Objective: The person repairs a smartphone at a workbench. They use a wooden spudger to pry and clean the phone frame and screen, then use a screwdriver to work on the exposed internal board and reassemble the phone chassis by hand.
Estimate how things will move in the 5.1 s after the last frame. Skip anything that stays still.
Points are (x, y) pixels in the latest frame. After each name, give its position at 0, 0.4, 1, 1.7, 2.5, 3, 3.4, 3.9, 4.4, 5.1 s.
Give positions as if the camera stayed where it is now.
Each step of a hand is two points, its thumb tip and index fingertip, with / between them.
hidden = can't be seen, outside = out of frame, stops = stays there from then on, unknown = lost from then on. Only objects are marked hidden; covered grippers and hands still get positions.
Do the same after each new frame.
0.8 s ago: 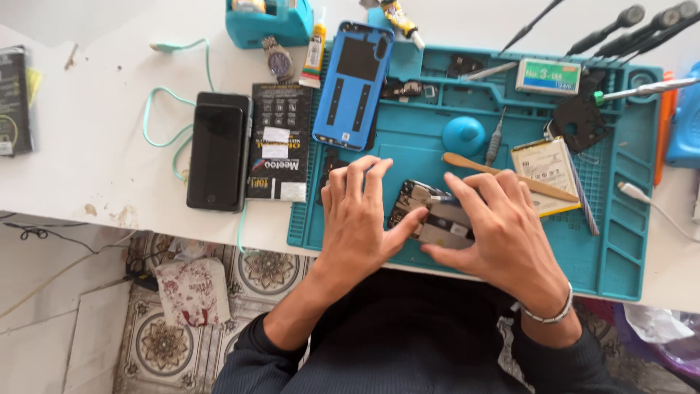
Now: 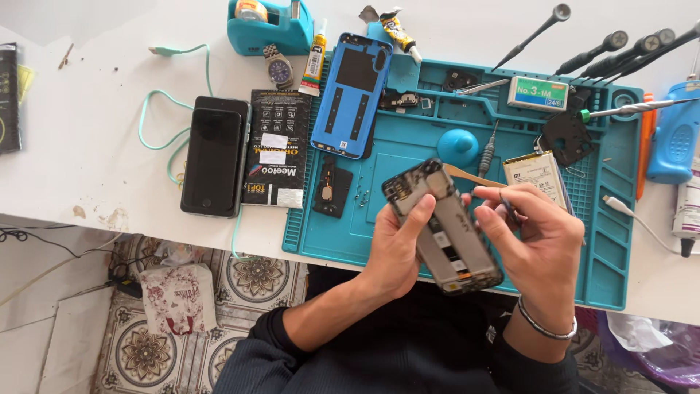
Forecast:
opened smartphone chassis: (442, 227) (432, 237) (432, 241) (434, 245) stops
thin blue metal tweezers: (509, 208) (491, 214) (491, 222) (498, 229) (506, 239) (507, 246) stops
left hand: (426, 204)/(443, 193) (435, 214)/(444, 210) (444, 230)/(449, 222) (452, 236)/(455, 230) (452, 241)/(453, 232) (453, 248)/(451, 241) (455, 248)/(446, 241) (454, 247)/(448, 240) (456, 244)/(453, 233) (453, 243)/(452, 232)
right hand: (480, 207)/(482, 186) (464, 218)/(462, 205) (462, 230)/(463, 218) (464, 237)/(469, 224) (463, 244)/(464, 229) (464, 246)/(469, 230) (468, 244)/(471, 227) (465, 243)/(471, 229) (467, 240)/(471, 225) (463, 237)/(468, 222)

